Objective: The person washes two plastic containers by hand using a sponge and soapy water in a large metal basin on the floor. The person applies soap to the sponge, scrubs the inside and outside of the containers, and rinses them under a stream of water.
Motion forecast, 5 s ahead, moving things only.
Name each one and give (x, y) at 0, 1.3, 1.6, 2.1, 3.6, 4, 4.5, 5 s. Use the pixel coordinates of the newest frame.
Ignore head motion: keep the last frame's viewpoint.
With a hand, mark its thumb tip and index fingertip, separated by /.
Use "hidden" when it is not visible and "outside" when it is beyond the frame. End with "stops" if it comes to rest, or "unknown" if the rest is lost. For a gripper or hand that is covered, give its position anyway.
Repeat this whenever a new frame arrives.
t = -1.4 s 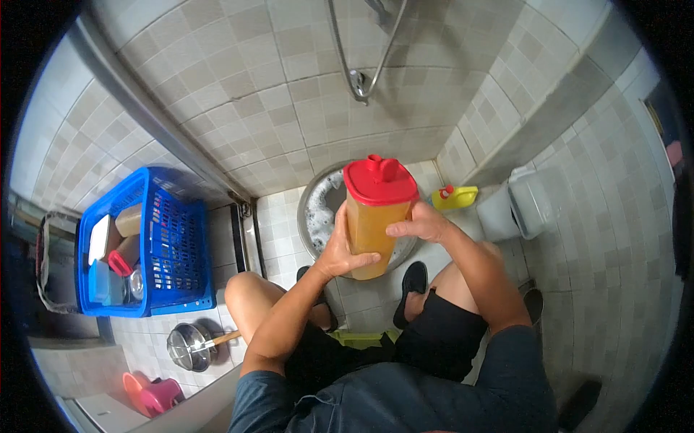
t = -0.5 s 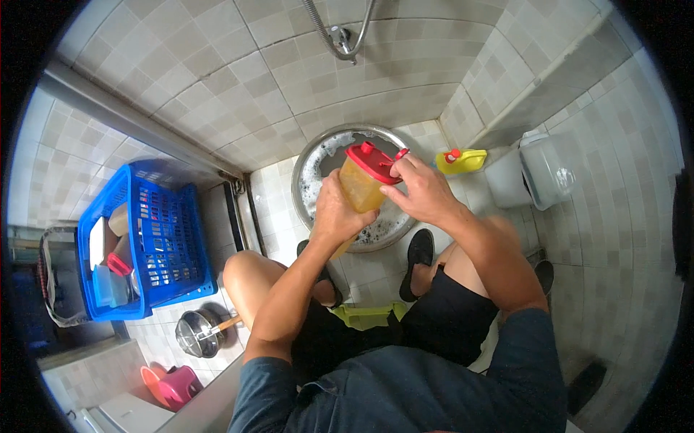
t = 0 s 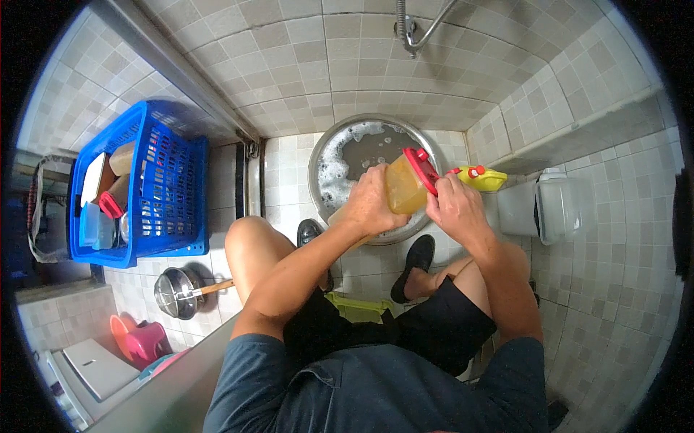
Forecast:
tall translucent orange-stained plastic container: (390, 197) (372, 190) (372, 194) (376, 194) (372, 185) (377, 181) (357, 140) (325, 121)
red plastic lid: (422, 172) (445, 192) (447, 208) (449, 197) (399, 195) (448, 173) (458, 167) (406, 154)
left hand: (405, 214)/(384, 165) (389, 212)/(395, 163) (386, 222)/(402, 175) (385, 221)/(405, 176) (395, 210)/(408, 169) (393, 200)/(386, 152) (380, 159)/(334, 105) (351, 136)/(293, 99)
right hand: (430, 195)/(441, 192) (419, 196)/(448, 152) (424, 186)/(422, 187) (422, 187)/(421, 188) (442, 177)/(422, 171) (463, 158)/(440, 153) (489, 152)/(459, 145) (436, 146)/(426, 158)

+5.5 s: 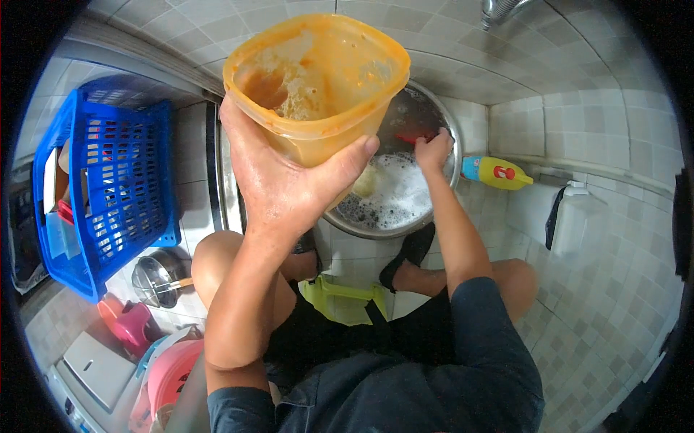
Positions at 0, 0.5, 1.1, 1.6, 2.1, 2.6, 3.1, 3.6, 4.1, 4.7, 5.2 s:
tall translucent orange-stained plastic container: (317, 108) (313, 117) (319, 115) (329, 119) (335, 142) (364, 168) (368, 174) (363, 160) (378, 140) (367, 132) (349, 121)
red plastic lid: (415, 134) (435, 140) (435, 140) (435, 140) (435, 140) (435, 140) (435, 140) (435, 140) hidden hidden hidden
round yellow-edged scrubbing sponge: (365, 180) (365, 180) (365, 180) (376, 228) (450, 224) (506, 266) (464, 250) (455, 233) (535, 293) (551, 306) (557, 299)
left hand: (360, 143)/(265, 78) (362, 154)/(267, 92) (362, 150)/(274, 90) (365, 150)/(277, 93) (367, 147)/(300, 101) (364, 138)/(349, 126) (361, 146)/(355, 140) (360, 136)/(344, 126) (389, 134)/(343, 90) (379, 120)/(331, 72) (369, 110)/(314, 68)
right hand: (417, 138)/(433, 127) (366, 184)/(367, 184) (350, 187)/(365, 168) (350, 213)/(355, 207) (409, 153)/(403, 152) (414, 165)/(411, 162) (406, 203)/(409, 194) (408, 196)/(410, 187) (409, 188)/(414, 179) (425, 192)/(426, 185) (430, 191)/(426, 182)

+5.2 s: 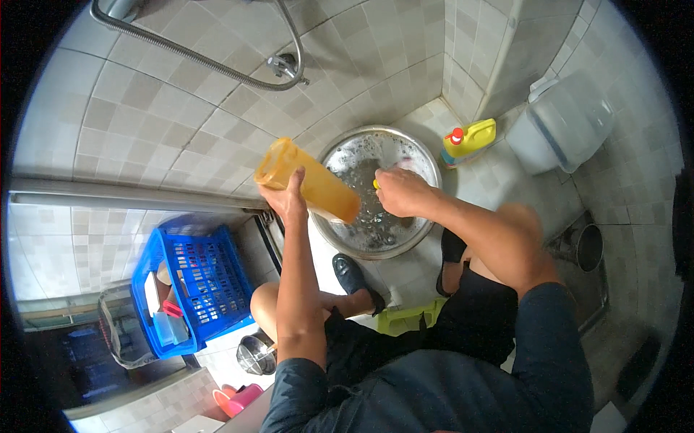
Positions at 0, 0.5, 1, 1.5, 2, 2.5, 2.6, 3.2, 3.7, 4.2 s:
tall translucent orange-stained plastic container: (308, 182) (321, 182) (332, 174) (354, 172) (347, 190) (378, 182) (387, 184) (398, 199) (385, 213) (385, 200)
round yellow-edged scrubbing sponge: (378, 185) (382, 184) (390, 211) (389, 204) (388, 198) (414, 214) (423, 218) hidden hidden hidden
left hand: (309, 170)/(276, 166) (308, 173)/(287, 157) (300, 171)/(320, 151) (354, 183)/(344, 167) (355, 205)/(345, 179) (325, 193)/(323, 181) (314, 188)/(314, 179) (246, 206)/(249, 198) (245, 209)/(248, 201) (250, 203)/(252, 196)
right hand: (386, 191)/(385, 188) (377, 183)/(372, 167) (343, 207)/(356, 159) (364, 205)/(381, 161) (370, 217)/(371, 173) (378, 206)/(386, 173) (388, 206)/(399, 172) (396, 223)/(417, 188) (390, 236)/(406, 200) (385, 228)/(401, 190)

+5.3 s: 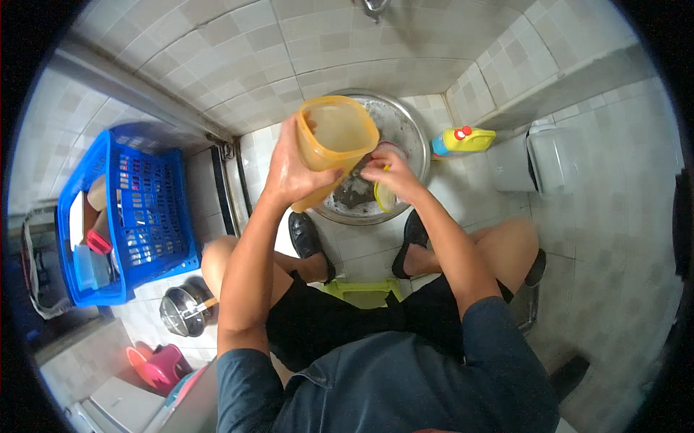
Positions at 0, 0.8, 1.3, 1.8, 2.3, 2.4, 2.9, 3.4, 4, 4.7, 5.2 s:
tall translucent orange-stained plastic container: (327, 148) (314, 142) (308, 146) (311, 150) (318, 149) (320, 149) (328, 153) (327, 150) (327, 161) (331, 156) (344, 161)
round yellow-edged scrubbing sponge: (385, 189) (377, 202) (382, 156) (346, 144) (355, 163) (355, 163) (367, 151) (361, 160) (374, 137) (361, 142) (382, 166)
left hand: (343, 166)/(314, 113) (321, 161)/(309, 117) (320, 158)/(309, 115) (328, 164)/(319, 119) (331, 163)/(321, 119) (332, 163)/(322, 118) (341, 172)/(333, 122) (340, 170)/(334, 121) (350, 176)/(342, 127) (355, 171)/(343, 122) (352, 176)/(348, 123)
right hand: (368, 177)/(373, 155) (372, 192)/(376, 186) (400, 138)/(392, 134) (344, 152)/(342, 143) (365, 176)/(347, 154) (368, 178)/(348, 155) (388, 182)/(362, 163) (365, 183)/(354, 154) (380, 125)/(369, 120) (361, 153)/(372, 154) (395, 178)/(392, 167)

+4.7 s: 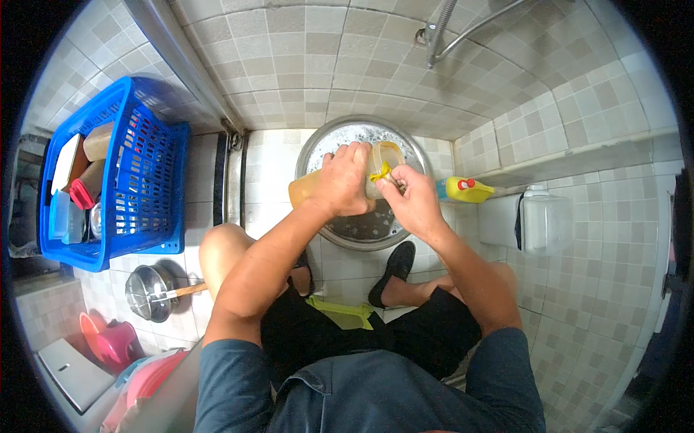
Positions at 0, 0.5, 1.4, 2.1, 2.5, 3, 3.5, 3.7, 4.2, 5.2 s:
tall translucent orange-stained plastic container: (347, 179) (361, 187) (361, 204) (387, 173) (377, 184) (364, 174) (371, 177) (374, 186) (365, 181) (380, 191)
round yellow-edged scrubbing sponge: (383, 173) (397, 200) (399, 219) (394, 176) (394, 175) (405, 146) (404, 192) (415, 207) (404, 178) (407, 203)
left hand: (366, 198)/(368, 149) (366, 203)/(374, 152) (355, 218)/(389, 169) (393, 206)/(383, 135) (390, 206)/(379, 139) (385, 193)/(376, 138) (377, 198)/(374, 144) (372, 209)/(377, 152) (371, 206)/(381, 154) (370, 214)/(381, 161)
right hand: (380, 184)/(389, 187) (406, 214)/(407, 204) (413, 226)/(404, 213) (400, 188)/(408, 183) (398, 190)/(407, 186) (398, 159)/(408, 164) (401, 208)/(411, 198) (418, 217)/(418, 201) (397, 193)/(405, 204) (420, 228)/(414, 204)

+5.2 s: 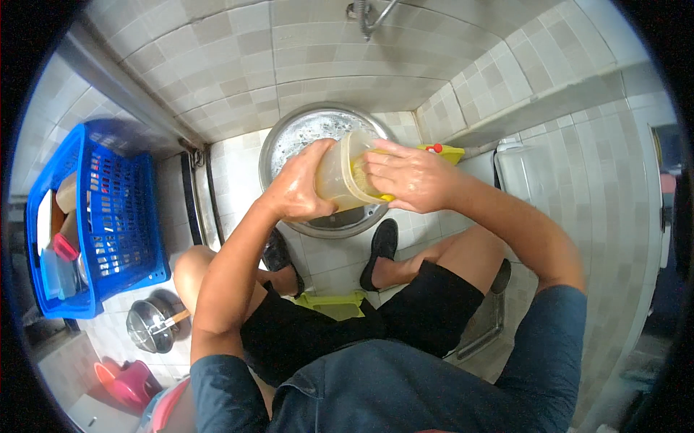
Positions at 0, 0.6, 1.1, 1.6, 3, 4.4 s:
tall translucent orange-stained plastic container: (338, 175) (327, 169) (332, 172) (323, 176) (322, 180) (304, 172)
round yellow-edged scrubbing sponge: (369, 182) (365, 187) (366, 196) (351, 178) (359, 179) (342, 146)
left hand: (333, 201)/(334, 145) (319, 197)/(322, 139) (325, 198)/(325, 141) (324, 196)/(321, 140) (328, 198)/(326, 142) (328, 182)/(315, 133)
right hand: (388, 204)/(375, 181) (385, 220)/(372, 195) (375, 218)/(364, 187) (366, 184)/(359, 172) (371, 185)/(377, 182) (342, 150)/(358, 156)

